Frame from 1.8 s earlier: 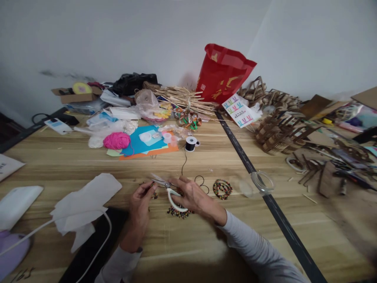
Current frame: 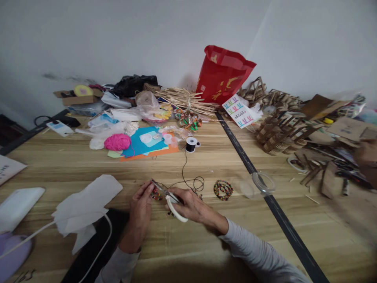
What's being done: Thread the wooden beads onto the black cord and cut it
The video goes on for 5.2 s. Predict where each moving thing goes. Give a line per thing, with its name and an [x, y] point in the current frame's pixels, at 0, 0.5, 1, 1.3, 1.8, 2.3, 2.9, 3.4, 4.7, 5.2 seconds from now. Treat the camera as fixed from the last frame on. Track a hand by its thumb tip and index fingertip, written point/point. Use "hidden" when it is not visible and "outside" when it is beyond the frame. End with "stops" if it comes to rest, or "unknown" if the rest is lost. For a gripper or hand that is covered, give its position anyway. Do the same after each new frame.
white-handled scissors: [170, 198] [169, 196] [169, 196] [169, 196] [169, 195] [170, 195] [168, 194] [179, 196] [179, 244] [179, 244]
wooden bead bracelet: [156, 194] [160, 196] [159, 197] [160, 197] [160, 196] [159, 196] [156, 195] [141, 189] [143, 191] [156, 199]
left hand: [155, 188]/[155, 185] [159, 189]/[160, 186] [158, 186]/[159, 185] [159, 187]/[158, 186] [160, 188]/[161, 187] [159, 188]/[159, 186] [157, 186]/[157, 185] [137, 183]/[135, 182] [139, 186]/[139, 185] [158, 199]/[160, 196]
right hand: [167, 206]/[166, 201] [169, 204]/[166, 190] [170, 203]/[167, 190] [170, 204]/[167, 188] [171, 203]/[168, 189] [171, 202]/[167, 187] [171, 201]/[166, 187] [183, 204]/[180, 195] [142, 231]/[144, 198] [151, 213]/[150, 193]

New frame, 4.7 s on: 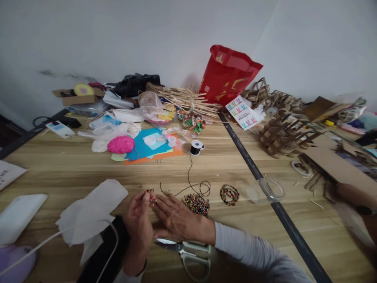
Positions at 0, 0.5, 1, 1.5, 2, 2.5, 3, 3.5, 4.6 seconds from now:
wooden bead bracelet: [152, 199] [165, 206] [168, 207] [188, 210] [199, 203] [199, 217] [221, 199] [232, 199] [234, 199]
left hand: [147, 194]/[147, 192] [168, 207]/[169, 204] [171, 209]/[172, 205] [191, 211]/[187, 203] [195, 209]/[193, 200] [198, 212]/[196, 216] [200, 217]/[198, 215] [197, 217]/[196, 214] [172, 195]/[171, 194]
right hand: [151, 241]/[152, 205] [159, 220]/[157, 198] [178, 200]/[169, 189] [188, 223]/[183, 208] [205, 203]/[201, 199] [201, 222]/[199, 214] [221, 199]/[219, 199] [240, 207]/[235, 206] [192, 255]/[191, 245]

